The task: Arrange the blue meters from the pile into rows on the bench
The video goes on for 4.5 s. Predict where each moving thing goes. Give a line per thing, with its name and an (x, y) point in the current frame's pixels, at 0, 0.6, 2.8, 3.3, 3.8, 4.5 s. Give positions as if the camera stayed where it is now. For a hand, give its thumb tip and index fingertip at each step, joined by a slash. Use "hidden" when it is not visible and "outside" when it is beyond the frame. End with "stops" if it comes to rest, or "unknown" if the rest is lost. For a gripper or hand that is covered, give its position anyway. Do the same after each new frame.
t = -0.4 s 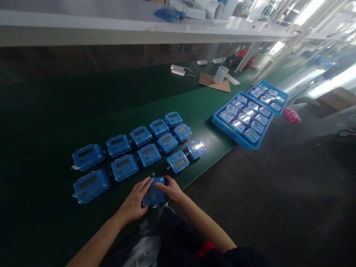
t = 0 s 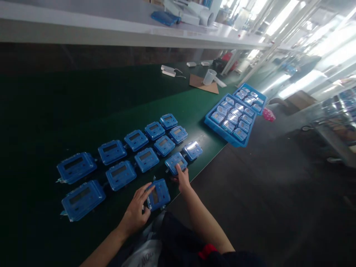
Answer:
blue meter: (158, 195) (158, 173) stops
blue meter: (176, 163) (174, 170) hidden hidden hidden (165, 171)
blue meter: hidden hidden hidden hidden outside (83, 247)
left hand: (145, 205)/(153, 186) (144, 198)/(138, 208) outside unknown
right hand: (178, 163)/(181, 165) (169, 175)/(180, 157) unknown

